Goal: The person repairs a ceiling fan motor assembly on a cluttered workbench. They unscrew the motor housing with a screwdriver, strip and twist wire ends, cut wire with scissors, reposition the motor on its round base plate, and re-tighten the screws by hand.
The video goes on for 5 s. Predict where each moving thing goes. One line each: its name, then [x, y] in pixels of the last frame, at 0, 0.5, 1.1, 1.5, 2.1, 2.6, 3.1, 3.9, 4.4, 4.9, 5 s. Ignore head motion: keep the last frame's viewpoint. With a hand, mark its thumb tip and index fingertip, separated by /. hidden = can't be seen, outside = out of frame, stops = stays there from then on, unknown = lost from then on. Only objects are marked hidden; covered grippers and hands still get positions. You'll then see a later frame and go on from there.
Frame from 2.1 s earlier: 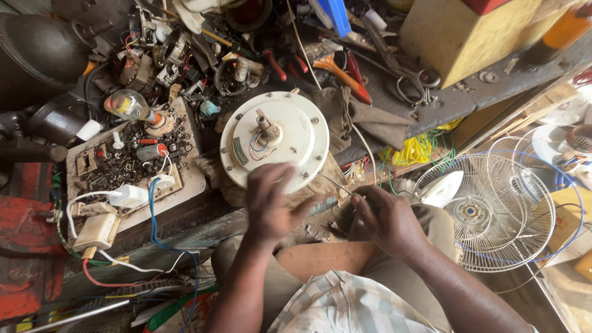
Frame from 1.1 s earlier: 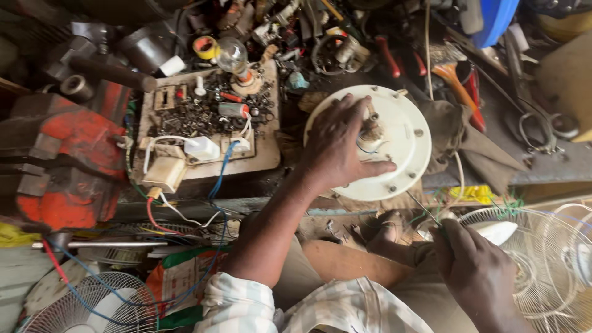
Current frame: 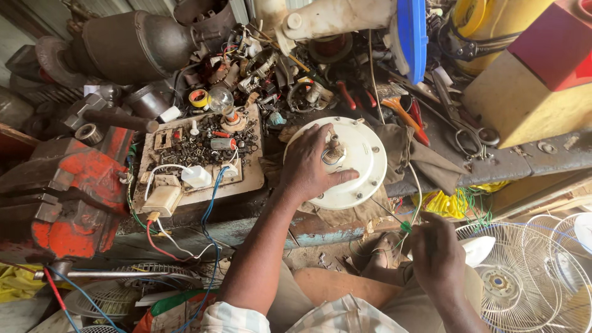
left hand: [355, 176]/[327, 122] [358, 170]/[327, 119] [365, 202]/[370, 195] [363, 204]/[369, 195] [364, 205]/[370, 193] [366, 205]/[370, 192] [365, 203]/[370, 191] [367, 206]/[371, 197] stops
right hand: [417, 232]/[426, 215] [411, 231]/[426, 220] [412, 235]/[411, 229] [411, 233]/[411, 227] [399, 239]/[407, 233] [402, 237]/[416, 226] [405, 233]/[420, 221] [400, 236]/[415, 224] stops

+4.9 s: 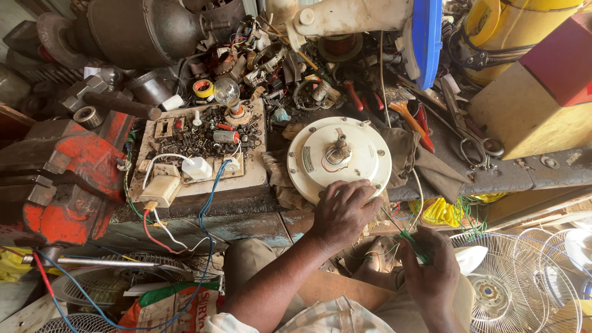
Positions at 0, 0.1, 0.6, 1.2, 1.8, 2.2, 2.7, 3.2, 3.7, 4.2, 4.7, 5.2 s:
green-handled screwdriver: [403, 234] [404, 233] [405, 232] [403, 236] [404, 235] [404, 233] [407, 233] [409, 233] [409, 234] [415, 233] [411, 238] [425, 250]
left hand: [372, 208]/[379, 199] [372, 208]/[379, 199] [370, 209]/[378, 200] [373, 209]/[379, 201] [373, 209]/[379, 200] [373, 208]/[379, 199] [375, 207]/[381, 199] [380, 206]/[389, 193] [377, 211]/[382, 203] [390, 207]/[396, 199] [389, 209]/[395, 199] [392, 204]/[388, 204]
right hand: [405, 244]/[421, 231] [404, 243]/[419, 229] [405, 243]/[422, 229] [402, 245]/[418, 232] [402, 243]/[421, 228] [410, 241]/[423, 226] [413, 240]/[424, 223] [415, 240]/[428, 222] [414, 241]/[429, 222] [422, 240]/[435, 224] [411, 249]/[420, 234] [426, 263]/[434, 248]

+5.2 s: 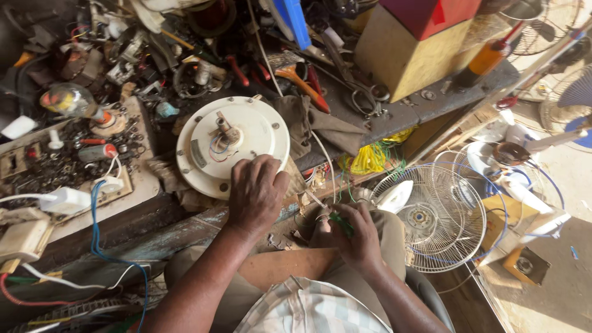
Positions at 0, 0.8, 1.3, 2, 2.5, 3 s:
green-handled screwdriver: [330, 213] [294, 178] [289, 181] [290, 180] [285, 185] [288, 180]
left hand: [282, 180]/[279, 181] [272, 183]/[273, 163] [262, 194]/[250, 168] [240, 208]/[232, 185] [242, 211]/[235, 185] [242, 206]/[236, 182]
right hand: [334, 224]/[337, 208] [279, 180]/[286, 176] [275, 179]/[281, 176] [270, 187]/[274, 180] stops

